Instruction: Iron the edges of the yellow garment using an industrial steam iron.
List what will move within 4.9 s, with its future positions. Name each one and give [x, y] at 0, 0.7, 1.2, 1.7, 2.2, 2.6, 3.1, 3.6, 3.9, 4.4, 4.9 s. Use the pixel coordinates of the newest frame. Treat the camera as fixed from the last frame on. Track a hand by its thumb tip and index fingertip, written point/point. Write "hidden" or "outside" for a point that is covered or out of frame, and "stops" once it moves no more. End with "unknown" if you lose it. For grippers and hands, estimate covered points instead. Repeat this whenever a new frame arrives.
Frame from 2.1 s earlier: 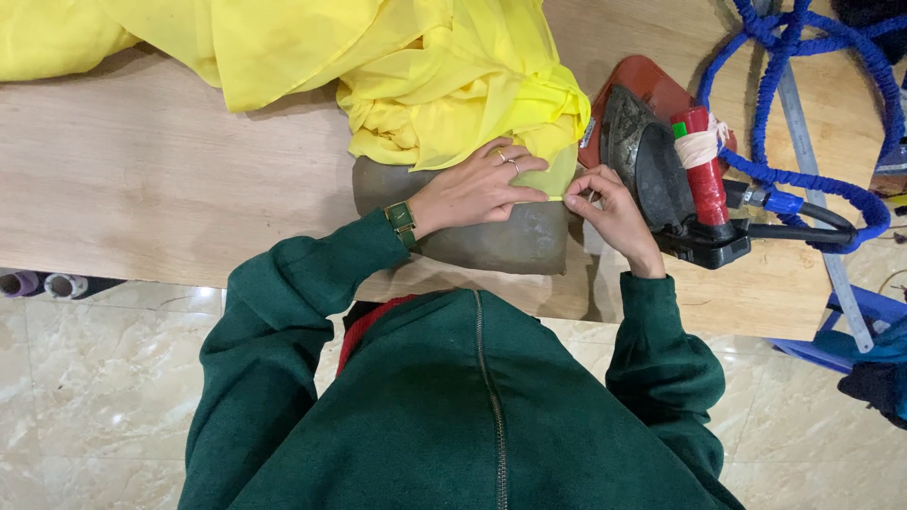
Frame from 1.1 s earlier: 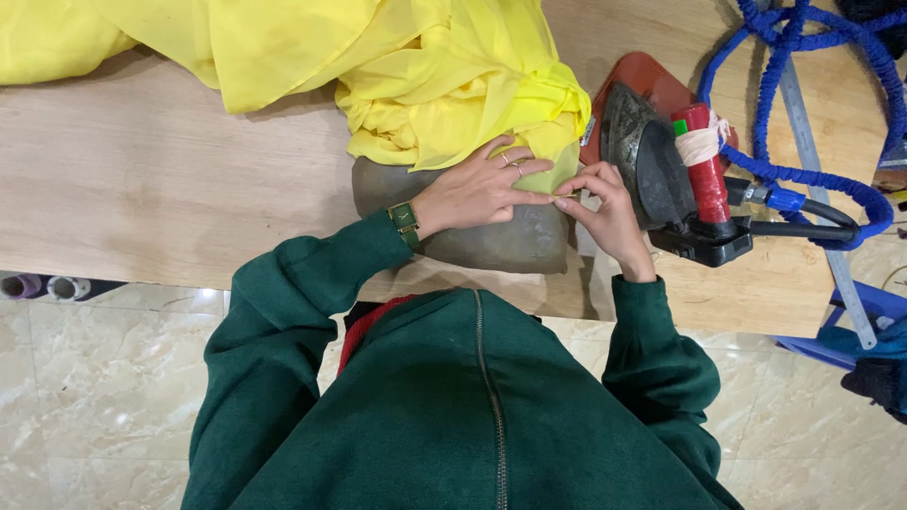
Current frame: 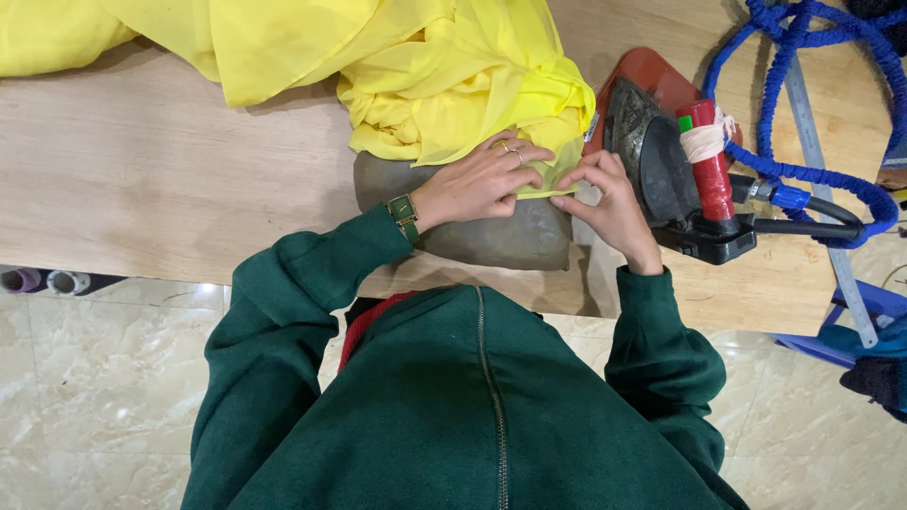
left hand: [512, 197]/[534, 186] [512, 199]/[530, 184] [511, 197]/[527, 187] [510, 196]/[536, 190] [511, 196]/[534, 184] [511, 197]/[527, 183] [512, 199]/[526, 196] [508, 200]/[530, 199] [508, 199]/[530, 199] [516, 208]/[535, 201] [519, 210]/[526, 207]
right hand: [553, 201]/[558, 186] [552, 200]/[557, 183] [550, 200]/[556, 187] [552, 199]/[557, 191] [550, 201]/[559, 187] [536, 202]/[539, 191] [535, 204]/[543, 196] [558, 203]/[566, 184] [552, 200]/[559, 191] [555, 197]/[567, 191] [574, 187]/[574, 185]

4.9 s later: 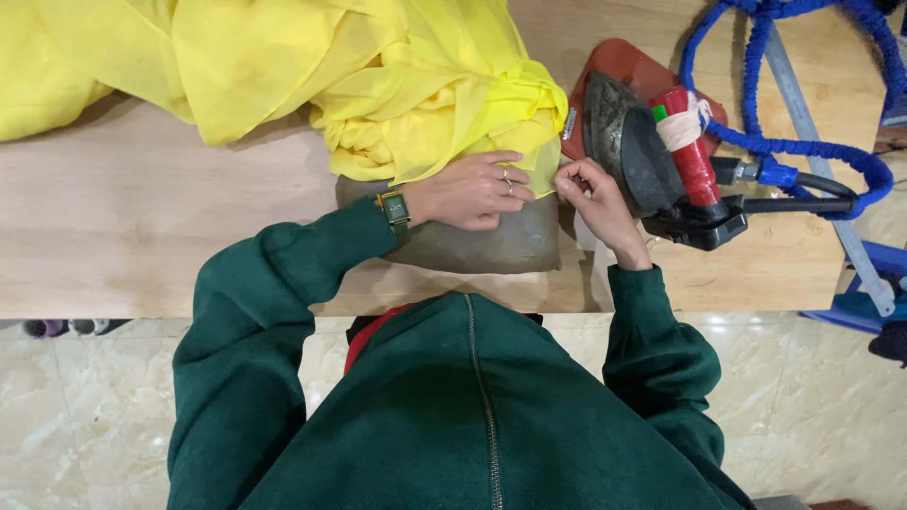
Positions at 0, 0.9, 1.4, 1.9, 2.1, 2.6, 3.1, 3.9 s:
steam iron with red handle: [656, 162] [656, 162] [656, 162] [656, 162] [664, 158] [631, 262] [626, 263] [601, 256]
left hand: [502, 211]/[508, 207] [502, 218]/[510, 208] [502, 213]/[514, 205] [504, 216]/[514, 206] [506, 215]/[518, 205] [503, 218]/[517, 206] [504, 223]/[515, 206] [476, 216]/[475, 212]
right hand: [554, 183]/[554, 181] [567, 185]/[567, 179] [659, 243]/[741, 192] [665, 207]/[725, 157] [656, 127]/[681, 116] [639, 251]/[655, 228] [619, 255]/[645, 237] [592, 253]/[621, 238]

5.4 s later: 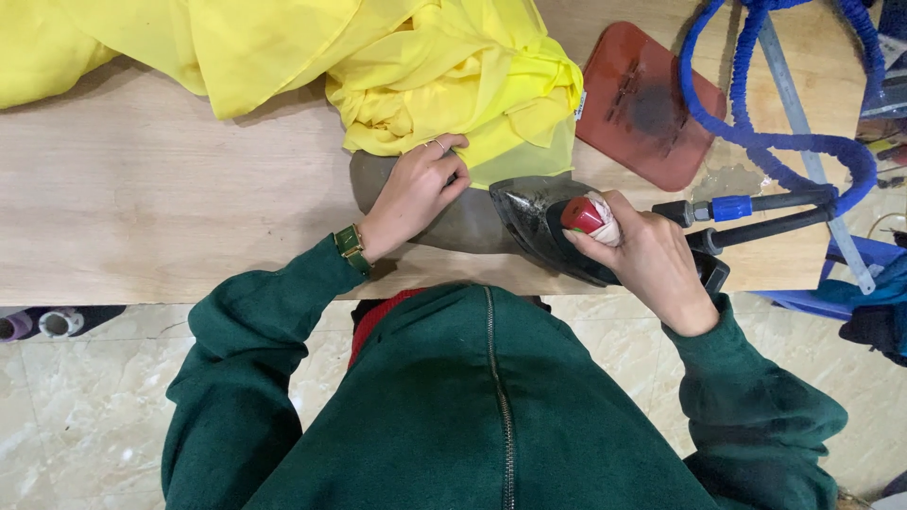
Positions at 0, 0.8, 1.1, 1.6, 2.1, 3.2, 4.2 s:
yellow sheer garment: [415, 71] [415, 70] [414, 72] [415, 72] [416, 72] [402, 55] [404, 64]
steam iron with red handle: [578, 231] [571, 229] [574, 231] [562, 230] [573, 233] [678, 144] [672, 135]
left hand: [464, 181]/[457, 182] [461, 181]/[454, 187] [461, 181]/[453, 185] [461, 179]/[455, 176] [461, 179]/[460, 168] [459, 167]/[459, 172] [507, 208]/[512, 177]
right hand: [573, 234]/[599, 211] [564, 234]/[591, 208] [566, 236]/[593, 210] [554, 236]/[581, 209] [563, 237]/[593, 211] [691, 97]/[710, 112] [555, 171]/[559, 167]

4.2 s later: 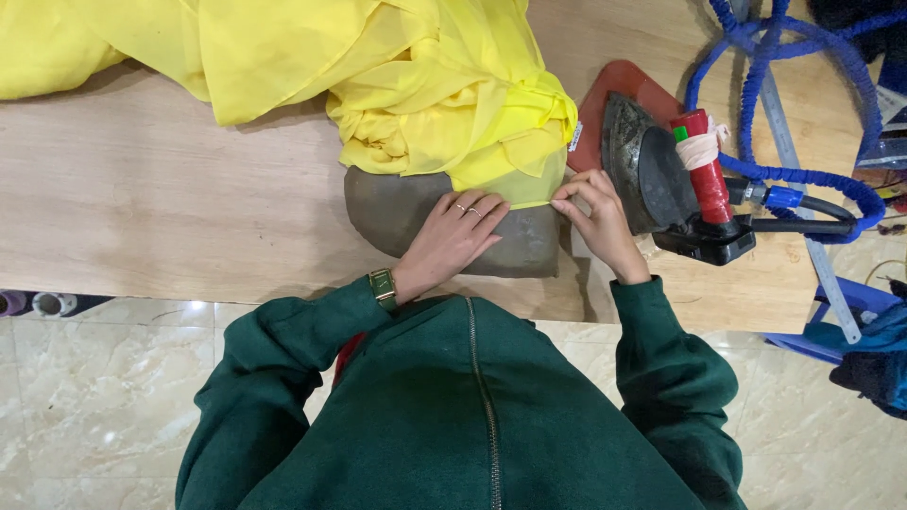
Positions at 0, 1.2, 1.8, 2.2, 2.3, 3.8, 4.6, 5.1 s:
yellow sheer garment: [411, 88] [400, 61] [355, 76] [347, 84] [342, 83] [335, 68] [287, 58] [274, 57]
left hand: [501, 235]/[508, 206] [407, 88]/[414, 67] [350, 36]/[347, 15] [355, 142]/[264, 72] [353, 155]/[244, 91] outside [303, 89]/[263, 49] [278, 83]/[268, 90]
right hand: [552, 203]/[555, 199] [566, 164]/[569, 166] [531, 155]/[532, 150] [479, 214]/[477, 185] [467, 233]/[459, 188] [560, 208]/[558, 205] [395, 79]/[398, 46] outside

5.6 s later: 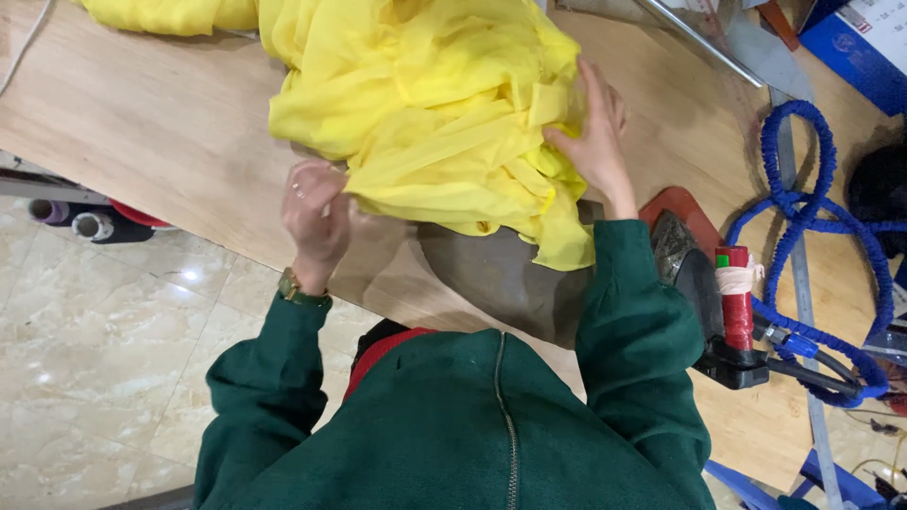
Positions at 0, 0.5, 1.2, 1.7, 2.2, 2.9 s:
yellow sheer garment: [432, 106] [421, 117] [413, 128] [417, 118] [392, 99] [379, 120]
left hand: [336, 178]/[345, 180] [265, 221]/[266, 216] [372, 207]/[368, 199] [469, 181]/[474, 179] [214, 153]/[206, 152] [469, 205]/[470, 185]
right hand: [548, 131]/[581, 58] [577, 170]/[575, 167] [514, 218]/[516, 203] [489, 235]/[489, 228] [566, 192]/[568, 168] [549, 212]/[553, 186]

